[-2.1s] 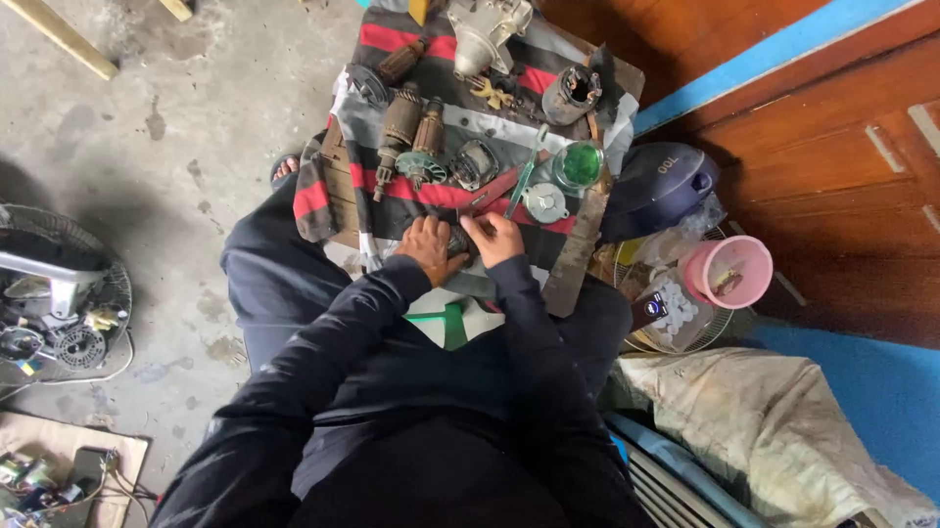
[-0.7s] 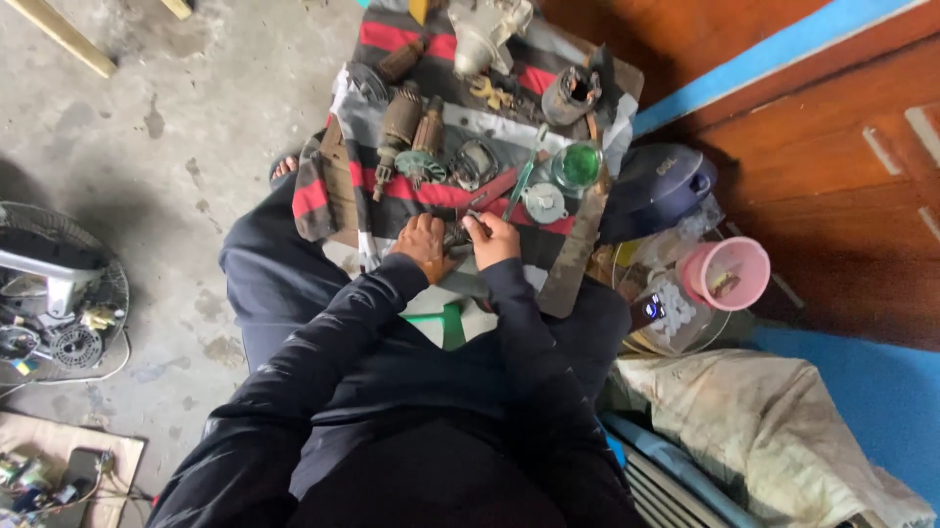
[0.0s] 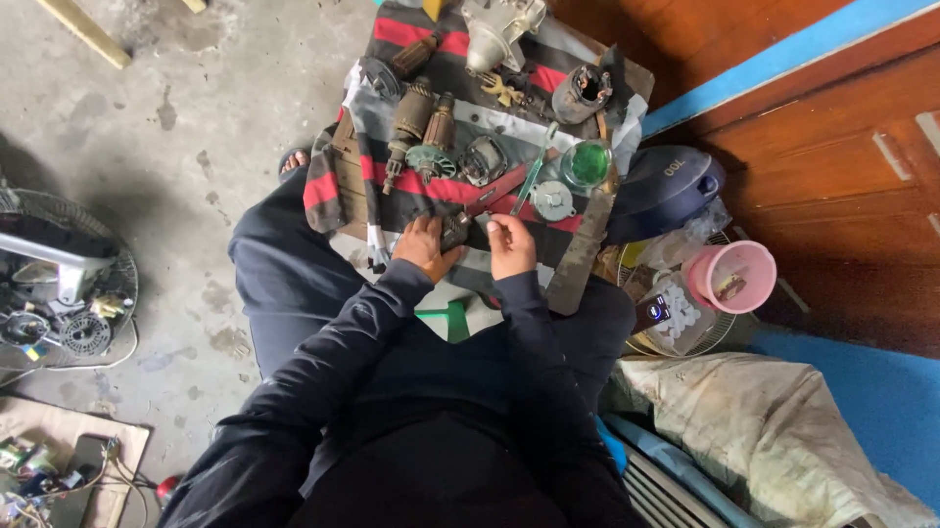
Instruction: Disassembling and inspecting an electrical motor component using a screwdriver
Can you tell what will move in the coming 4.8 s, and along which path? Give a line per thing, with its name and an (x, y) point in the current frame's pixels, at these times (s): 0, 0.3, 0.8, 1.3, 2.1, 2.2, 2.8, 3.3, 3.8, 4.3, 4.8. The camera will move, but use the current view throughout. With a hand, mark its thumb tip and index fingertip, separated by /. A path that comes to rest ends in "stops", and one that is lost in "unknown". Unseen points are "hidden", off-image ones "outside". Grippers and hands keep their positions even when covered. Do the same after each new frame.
small strip of sandpaper: (483, 221) (471, 210) (470, 220) (471, 223) (472, 215) (471, 223) (470, 214) (471, 212) (470, 225) (471, 206) (508, 225)
right hand: (492, 223)/(494, 217) (464, 212)/(473, 209) (474, 228)/(469, 214) (472, 226)/(473, 221) (468, 216)/(475, 224) (470, 226)/(471, 219) (464, 218)/(474, 228) (466, 218)/(478, 227) (469, 228)/(472, 223) (464, 205)/(475, 223) (514, 231)/(514, 222)

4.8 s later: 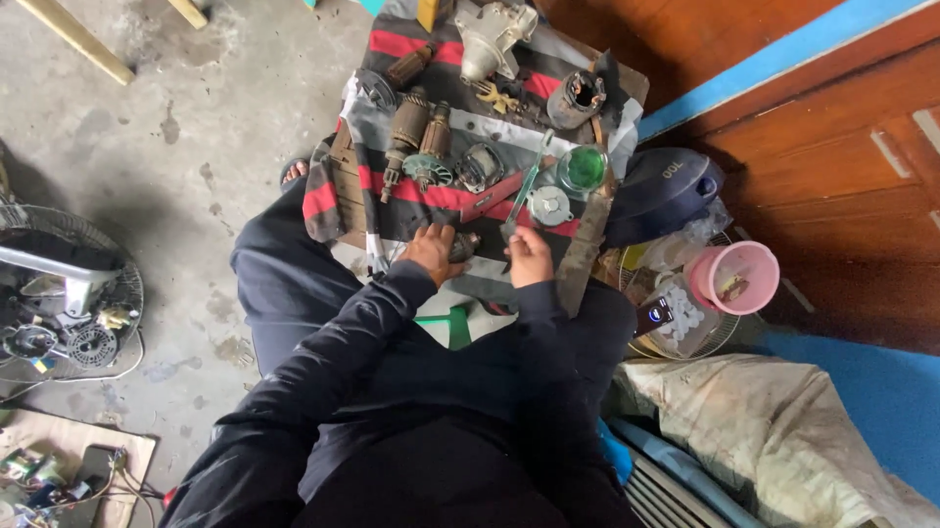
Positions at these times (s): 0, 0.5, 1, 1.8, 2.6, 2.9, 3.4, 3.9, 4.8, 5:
small strip of sandpaper: (508, 232) (475, 232) (473, 230) (471, 222) (520, 223) (471, 234) (469, 227) (468, 229) (482, 232) (511, 230)
right hand: (515, 237)/(514, 229) (476, 239)/(482, 235) (473, 241)/(474, 228) (467, 225)/(476, 231) (522, 222)/(524, 222) (476, 242)/(480, 233) (462, 233)/(467, 232) (466, 235)/(466, 232) (477, 241)/(486, 230) (507, 242)/(516, 237)

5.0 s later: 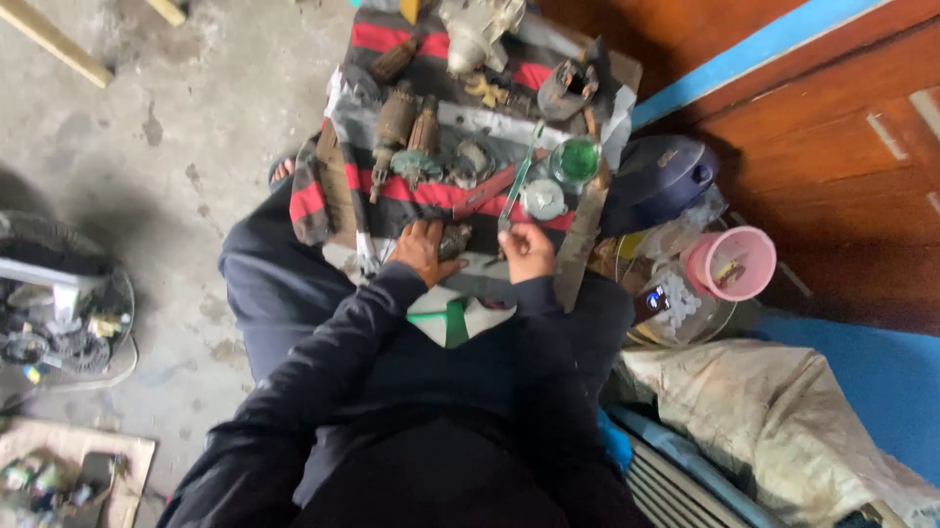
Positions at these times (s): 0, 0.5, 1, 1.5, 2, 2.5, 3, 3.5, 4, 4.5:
dark motor armature with shaft: (449, 242) (445, 239) (451, 240) (452, 241) (452, 242) (454, 247) (427, 239) (433, 255) (445, 250) (444, 247)
small strip of sandpaper: (504, 224) (506, 227) (461, 218) (462, 219) (465, 222) (504, 234) hidden hidden hidden hidden
red utility knife: (492, 186) (492, 186) (492, 186) (492, 186) (492, 186) (492, 186) (498, 181) (502, 177) (521, 167) (483, 137)
small round motor with metal housing: (470, 163) (470, 163) (470, 163) (470, 163) (470, 163) (470, 163) (470, 163) (470, 163) (470, 163) (467, 143)
left hand: (459, 269)/(439, 223) (457, 261)/(434, 236) (458, 265)/(436, 224) (457, 269)/(438, 235) (456, 271)/(438, 236) (452, 275)/(446, 244) (452, 251)/(457, 242) (449, 263)/(454, 252) (448, 268)/(469, 253) (447, 280)/(448, 217)
right hand: (499, 236)/(509, 231) (518, 226)/(516, 217) (469, 226)/(470, 219) (460, 224)/(463, 220) (463, 232)/(467, 221) (501, 234)/(507, 228) (470, 185)/(497, 177) (495, 191)/(505, 188) (487, 187)/(510, 178) (465, 171)/(492, 134)

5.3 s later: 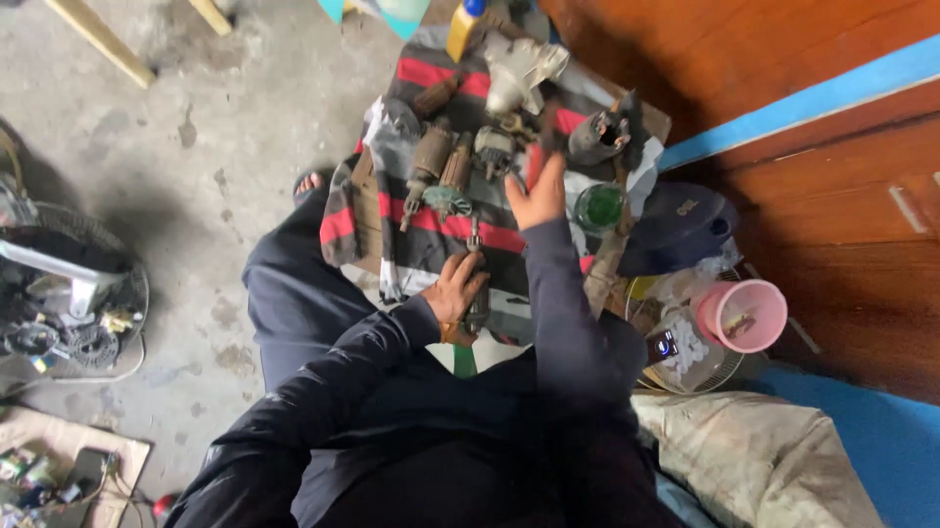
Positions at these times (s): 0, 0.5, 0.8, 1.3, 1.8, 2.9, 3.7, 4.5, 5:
dark motor armature with shaft: (474, 296) (488, 258) (493, 257) (490, 245) (484, 245) stops
red utility knife: (536, 158) (534, 280) (518, 311) (513, 333) (513, 323) (496, 302) (489, 302) stops
left hand: (480, 317)/(486, 274) (478, 294)/(500, 231) (488, 297)/(504, 231) (501, 257)/(474, 224) (510, 250)/(465, 227) (501, 251)/(470, 228) stops
right hand: (513, 178)/(549, 150) (535, 284)/(534, 281) (531, 307)/(519, 297) (523, 303)/(500, 312) (513, 305)/(507, 314) (497, 301)/(499, 313) (486, 305)/(489, 317) stops

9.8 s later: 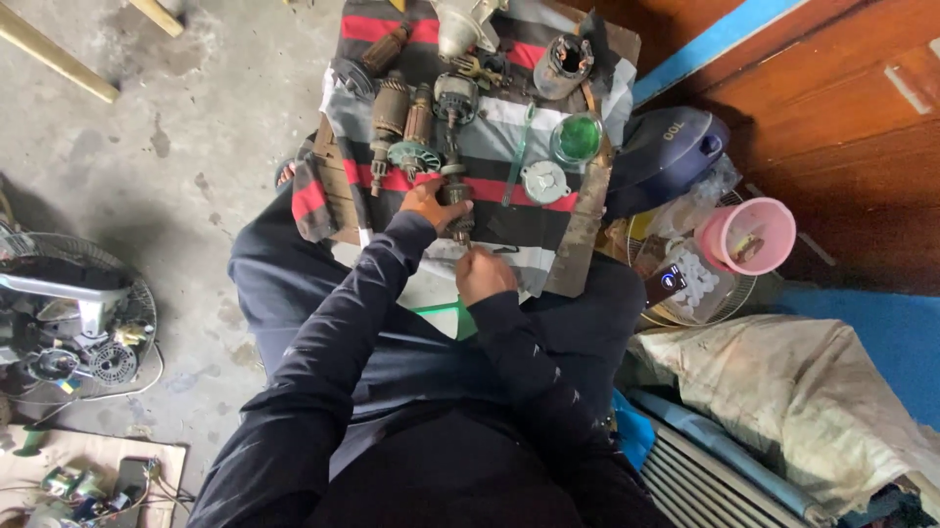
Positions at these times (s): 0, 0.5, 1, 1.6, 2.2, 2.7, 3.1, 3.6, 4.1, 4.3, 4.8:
red utility knife: (468, 252) (469, 253) (468, 250) (470, 255) (477, 268) (483, 294) (481, 297) (480, 298) (474, 303) stops
left hand: (475, 204)/(442, 182) (470, 205)/(439, 183) (471, 203)/(439, 180) (464, 210)/(461, 188) (460, 229)/(455, 184) (466, 221)/(452, 180) stops

